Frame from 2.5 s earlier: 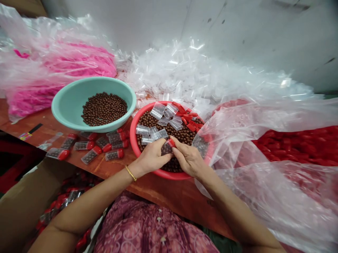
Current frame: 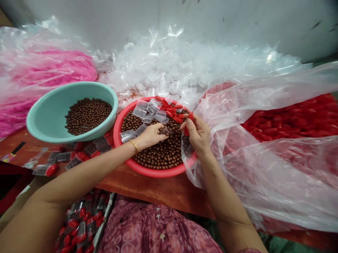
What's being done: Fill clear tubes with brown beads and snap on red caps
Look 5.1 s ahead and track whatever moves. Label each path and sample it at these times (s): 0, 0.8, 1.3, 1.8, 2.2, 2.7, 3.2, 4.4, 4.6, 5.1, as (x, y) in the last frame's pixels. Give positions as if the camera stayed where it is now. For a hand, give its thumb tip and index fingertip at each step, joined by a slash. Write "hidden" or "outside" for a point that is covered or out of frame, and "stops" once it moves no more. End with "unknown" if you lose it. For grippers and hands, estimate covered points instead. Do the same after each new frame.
clear plastic tube: (164, 131) (156, 143) (158, 145) (158, 148) (155, 153) (157, 149) (152, 146) (64, 163) stops
red flip cap: (187, 126) (171, 134) (168, 133) (166, 143) (165, 149) (166, 141) (161, 141) (87, 156) (75, 158) (75, 158)
clear plastic tube: hidden (145, 133) (145, 133) (145, 133) (145, 133) (145, 133) (145, 133) (145, 133) (149, 135) (155, 134)
red flip cap: hidden hidden hidden hidden hidden hidden hidden (178, 119) (187, 121) (192, 118)
left hand: (167, 137)/(167, 134) (160, 151)/(161, 144) (164, 154)/(161, 150) (163, 155)/(162, 153) (164, 161)/(160, 158) (161, 145)/(159, 154) (159, 145)/(157, 150) (120, 149)/(117, 139) (147, 137)/(145, 133) (162, 141)/(161, 144)
right hand: (188, 120)/(183, 116) (170, 133)/(162, 137) (165, 125)/(165, 125) (154, 133)/(152, 135) (151, 139)/(146, 141) (161, 151)/(159, 139) (146, 161)/(154, 135) (177, 123)/(174, 121) (184, 121)/(183, 120) (187, 119)/(188, 117)

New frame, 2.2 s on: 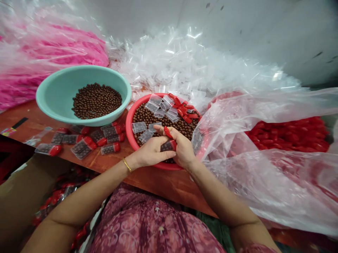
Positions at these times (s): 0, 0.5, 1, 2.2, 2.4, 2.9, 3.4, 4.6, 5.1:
clear plastic tube: (166, 146) (170, 143) (166, 139) (70, 145) stops
red flip cap: (173, 144) (176, 137) (170, 136) (94, 140) (81, 141) stops
clear plastic tube: (154, 127) (154, 127) (154, 127) (154, 127) (158, 129) (166, 128) (177, 128) (169, 133) (168, 133)
red flip cap: hidden hidden hidden (190, 118) (200, 121) (205, 119) (203, 120) (185, 118) (185, 119)
left hand: (177, 154)/(172, 151) (180, 138)/(173, 147) (177, 138)/(172, 143) (134, 137)/(132, 127) (159, 130)/(156, 126) (170, 137)/(169, 139) (183, 132)/(180, 128) (175, 139)/(172, 131) (175, 139)/(173, 132)
right hand: (168, 132)/(162, 133) (178, 144)/(177, 133) (159, 152)/(173, 128) (189, 121)/(186, 119) (197, 120)/(195, 119) (200, 119)/(201, 117) (199, 118)/(201, 119) (179, 123)/(181, 129) (181, 127)/(176, 128)

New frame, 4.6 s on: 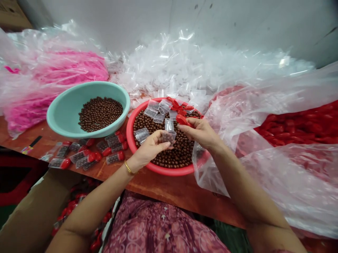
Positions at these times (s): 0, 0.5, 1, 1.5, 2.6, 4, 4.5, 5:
clear plastic tube: (168, 138) (168, 138) (164, 138) (168, 143) (166, 155) hidden hidden hidden
red flip cap: (182, 121) (182, 123) (168, 130) (174, 138) (172, 153) hidden hidden hidden
clear plastic tube: hidden hidden (145, 141) (145, 141) (145, 141) (163, 143) (169, 138) (176, 131)
red flip cap: hidden hidden hidden hidden hidden (183, 116) (185, 116) (192, 113)
left hand: (174, 144)/(171, 136) (174, 144)/(172, 137) (169, 141)/(167, 137) (171, 150)/(171, 146) (171, 159)/(168, 156) (159, 148)/(155, 144) (167, 141)/(166, 143) (179, 137)/(177, 132)
right hand: (176, 127)/(181, 132) (177, 131)/(174, 133) (175, 136)/(166, 127) (179, 145)/(170, 135) (174, 123)/(157, 120) (186, 121)/(184, 119) (186, 120)/(185, 119) (191, 118)/(189, 115)

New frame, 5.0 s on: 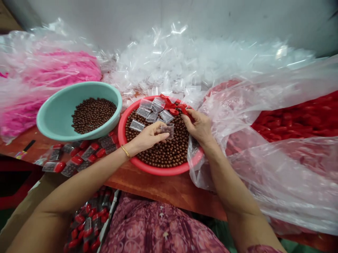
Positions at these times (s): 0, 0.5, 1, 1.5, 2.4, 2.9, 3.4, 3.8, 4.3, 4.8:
clear plastic tube: (166, 131) (156, 138) (157, 139) (157, 139) (156, 142) (154, 144) (150, 139) (131, 140) hidden hidden
red flip cap: (184, 111) (176, 131) (171, 121) (163, 124) (156, 127) (161, 142) (156, 135) (137, 134) hidden hidden
left hand: (170, 136)/(168, 132) (161, 146)/(160, 137) (161, 146)/(162, 137) (161, 146)/(164, 137) (161, 146)/(161, 143) (162, 146)/(160, 147) (157, 141)/(154, 145) (136, 140)/(136, 128) (104, 148)/(104, 139) (143, 121)/(132, 125)
right hand: (183, 116)/(181, 113) (175, 133)/(179, 133) (166, 129)/(164, 128) (159, 134)/(158, 131) (155, 135)/(148, 128) (156, 117)/(145, 117) (147, 148)/(154, 132) (155, 136)/(156, 120) (176, 116)/(178, 114) (179, 124)/(179, 120)

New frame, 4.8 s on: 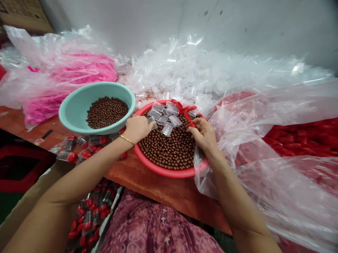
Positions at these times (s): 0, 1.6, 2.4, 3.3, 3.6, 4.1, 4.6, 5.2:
clear plastic tube: (153, 124) (167, 135) (165, 141) (161, 140) (162, 140) (157, 137) (163, 140) (165, 141)
red flip cap: (191, 123) hidden (164, 129) (160, 130) (164, 134) (159, 130) (161, 132) (165, 132)
left hand: (155, 122)/(143, 125) (170, 141)/(170, 132) (170, 147)/(170, 139) (167, 147)/(166, 143) (167, 148)/(169, 146) (164, 144)/(160, 144) (167, 146)/(164, 147) (167, 147)/(165, 145)

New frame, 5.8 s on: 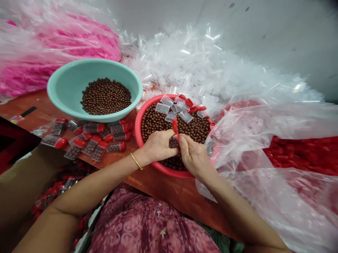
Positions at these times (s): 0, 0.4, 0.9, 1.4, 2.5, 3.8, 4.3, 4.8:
clear plastic tube: (174, 143) (172, 140) (171, 140) (168, 130) (171, 138) hidden (117, 128) (117, 130)
red flip cap: (176, 131) (178, 132) (176, 131) (176, 130) (176, 133) hidden (124, 124) (127, 130)
clear plastic tube: (171, 117) (171, 117) (171, 117) (171, 117) (171, 117) (171, 117) (165, 138) (169, 137)
left hand: (177, 148)/(172, 145) (175, 150)/(171, 146) (173, 149)/(174, 146) (175, 137)/(170, 136) (174, 144)/(171, 141) (175, 154)/(176, 147) (127, 128)/(120, 127) (172, 141)/(168, 136)
right hand: (179, 139)/(172, 142) (181, 134)/(171, 130) (181, 138)/(177, 138) (187, 133)/(180, 127) (178, 137)/(169, 130) (185, 126)/(174, 111) (169, 141)/(168, 130) (202, 127)/(199, 122)

